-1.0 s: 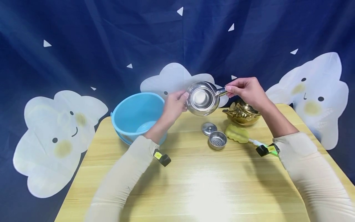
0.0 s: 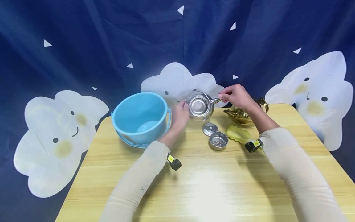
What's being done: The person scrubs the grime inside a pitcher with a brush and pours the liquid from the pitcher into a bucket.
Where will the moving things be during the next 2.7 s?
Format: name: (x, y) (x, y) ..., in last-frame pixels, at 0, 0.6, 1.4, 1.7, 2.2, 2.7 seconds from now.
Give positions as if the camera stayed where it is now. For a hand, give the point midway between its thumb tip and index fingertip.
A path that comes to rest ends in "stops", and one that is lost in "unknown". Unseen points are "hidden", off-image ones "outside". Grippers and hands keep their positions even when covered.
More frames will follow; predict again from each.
silver teapot: (199, 106) (195, 110) (195, 113) (195, 113) (197, 113) hidden
left hand: (186, 102) (181, 106) (184, 111) (183, 108) (188, 102) unknown
right hand: (219, 97) (212, 101) (213, 105) (213, 104) (218, 100) unknown

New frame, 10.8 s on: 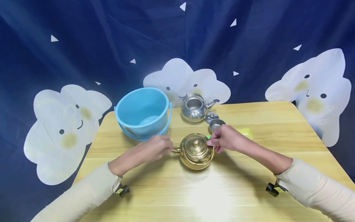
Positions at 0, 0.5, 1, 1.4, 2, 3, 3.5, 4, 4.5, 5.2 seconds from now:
gold teapot lid: (196, 146) (195, 145) (194, 145) (194, 145) (192, 145) (192, 145) (192, 144) (192, 140) (194, 131) (198, 123)
right hand: (209, 146) (208, 146) (206, 146) (201, 141) (191, 144) (190, 143) (191, 142) (191, 137) (192, 128) (198, 119)

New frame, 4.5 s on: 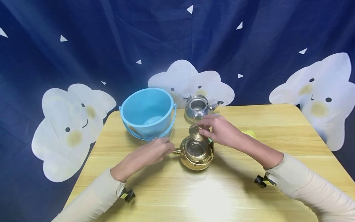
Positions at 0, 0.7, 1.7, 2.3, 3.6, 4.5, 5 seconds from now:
gold teapot lid: (198, 132) (202, 124) (203, 129) (202, 131) (198, 130) hidden hidden
right hand: (197, 129) (202, 120) (202, 127) (201, 129) (198, 136) (196, 140) (196, 139)

